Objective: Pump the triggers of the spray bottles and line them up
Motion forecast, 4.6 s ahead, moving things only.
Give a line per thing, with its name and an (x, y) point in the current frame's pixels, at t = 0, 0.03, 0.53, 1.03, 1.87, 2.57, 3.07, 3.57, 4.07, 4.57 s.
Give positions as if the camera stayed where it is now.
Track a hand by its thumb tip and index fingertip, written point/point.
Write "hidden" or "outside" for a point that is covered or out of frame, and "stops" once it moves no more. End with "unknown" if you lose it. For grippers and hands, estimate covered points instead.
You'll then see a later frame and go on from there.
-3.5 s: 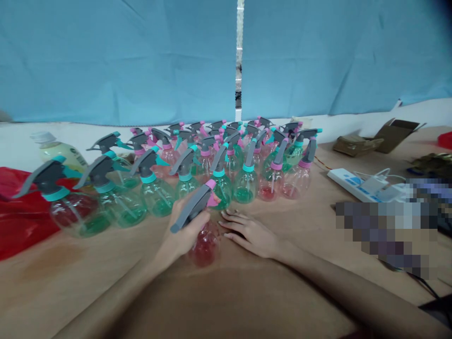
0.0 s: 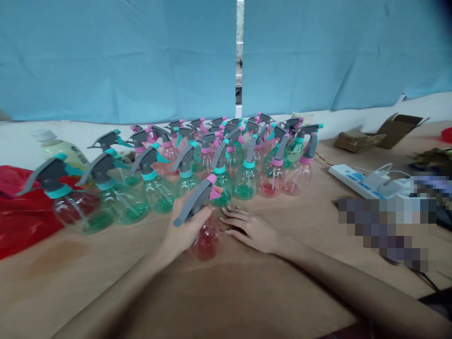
pink spray bottle with grey trigger head: (203, 226) (203, 226) (204, 226) (203, 226) (204, 227) (254, 220) (323, 200) (326, 172) (322, 165) (325, 164)
left hand: (210, 204)/(217, 197) (210, 204)/(219, 197) (210, 204)/(217, 199) (208, 204)/(215, 203) (209, 203)/(214, 197) (268, 200)/(267, 187) (332, 225)/(314, 190) (291, 229)/(296, 207) (292, 230)/(298, 210) (292, 232)/(297, 211)

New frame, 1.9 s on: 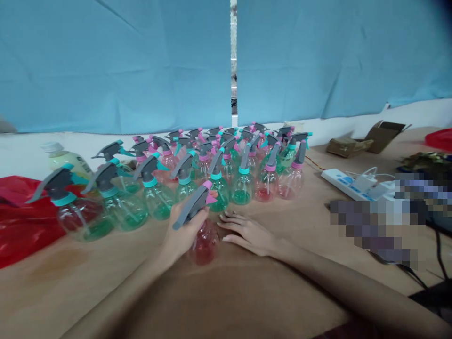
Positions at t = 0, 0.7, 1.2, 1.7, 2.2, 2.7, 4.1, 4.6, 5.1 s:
pink spray bottle with grey trigger head: (202, 231) (247, 222) (309, 203) (314, 178) (311, 171) (313, 170) (318, 176) stops
green spray bottle with teal collar: (78, 210) (78, 210) hidden hidden hidden hidden (57, 228) (58, 232) (93, 281)
left hand: (207, 208)/(212, 202) (261, 203)/(260, 192) (322, 226)/(305, 193) (286, 232)/(290, 210) (287, 233)/(292, 213) (288, 235)/(291, 215) (73, 231)/(50, 225) (80, 228)/(58, 222) (115, 282)/(92, 270)
right hand: (226, 241)/(217, 225) (245, 263)/(248, 224) (321, 220)/(318, 201) (324, 186)/(324, 171) (318, 178)/(316, 164) (321, 182)/(332, 162) (137, 293)/(132, 280) (132, 310)/(128, 288) (158, 317)/(160, 265)

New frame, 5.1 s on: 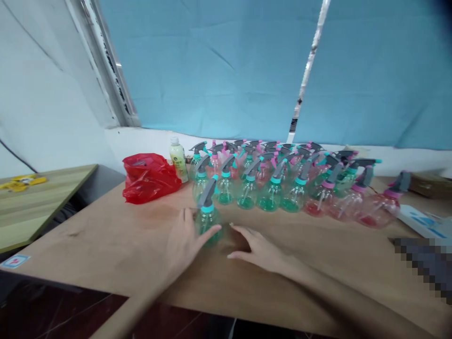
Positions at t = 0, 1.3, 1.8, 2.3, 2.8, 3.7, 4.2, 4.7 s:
green spray bottle with teal collar: (208, 216) (277, 217) stops
left hand: (212, 224)/(197, 213) (289, 204)/(295, 191) (284, 204)/(290, 203) (284, 203)/(290, 197) (287, 205)/(293, 197) (285, 204)/(291, 203) (286, 204)/(293, 198) (286, 205)/(293, 198)
right hand: (233, 257)/(230, 228) (283, 246)/(278, 208) (286, 229)/(283, 217) stops

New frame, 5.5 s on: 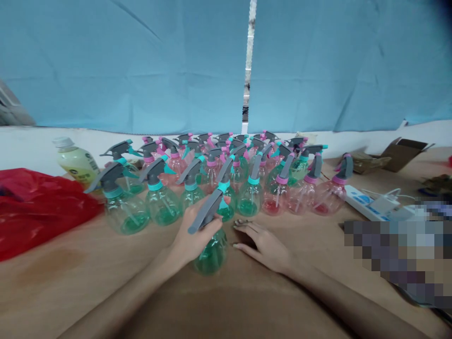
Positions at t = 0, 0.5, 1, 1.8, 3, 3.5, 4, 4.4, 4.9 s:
left hand: (218, 218)/(226, 200) (217, 219)/(222, 216) (219, 221)/(226, 211) stops

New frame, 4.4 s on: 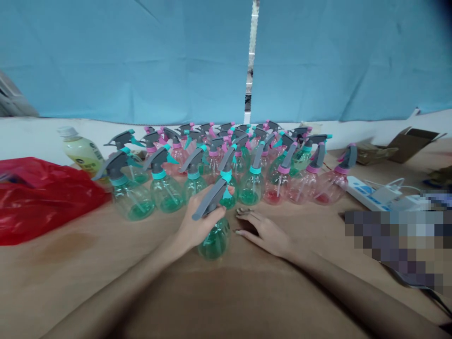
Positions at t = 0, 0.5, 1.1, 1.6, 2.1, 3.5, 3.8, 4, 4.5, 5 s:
green spray bottle with teal collar: (213, 225) (213, 225) (210, 226) (214, 223) (214, 224) hidden (81, 214) (87, 205) (93, 193) (93, 193)
left hand: (222, 207)/(231, 195) (222, 206)/(229, 198) (222, 210)/(229, 205) (230, 206)/(228, 193) (228, 216)/(220, 198) unknown
right hand: (240, 234)/(236, 218) (240, 234)/(236, 219) (240, 234)/(236, 219) (239, 234)/(236, 218) (240, 233)/(236, 219) (180, 261)/(180, 242) (161, 261)/(162, 242) (153, 261)/(155, 243) (152, 262)/(155, 241) (153, 273)/(157, 247)

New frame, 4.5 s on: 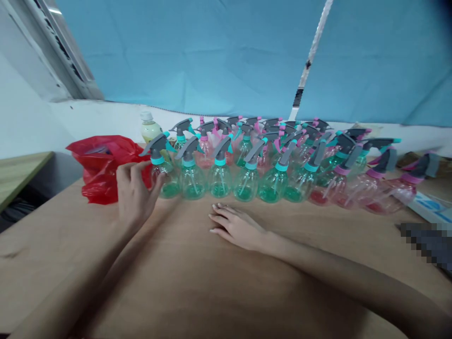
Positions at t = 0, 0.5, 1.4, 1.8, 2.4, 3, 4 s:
green spray bottle with teal collar: (190, 172) (190, 173) (220, 211) (275, 211) (276, 210) (273, 209) (270, 208)
left hand: (167, 177)/(152, 162) (197, 177)/(180, 158) (232, 226)/(211, 207) (300, 225)/(275, 199) (301, 193)/(306, 174) (292, 195)/(306, 182) (288, 193)/(293, 190)
right hand: (213, 232)/(210, 216) (216, 241)/(214, 221) (238, 260)/(238, 204) (282, 237)/(280, 200) (279, 241)/(278, 193) (287, 241)/(276, 208) (287, 245)/(276, 210)

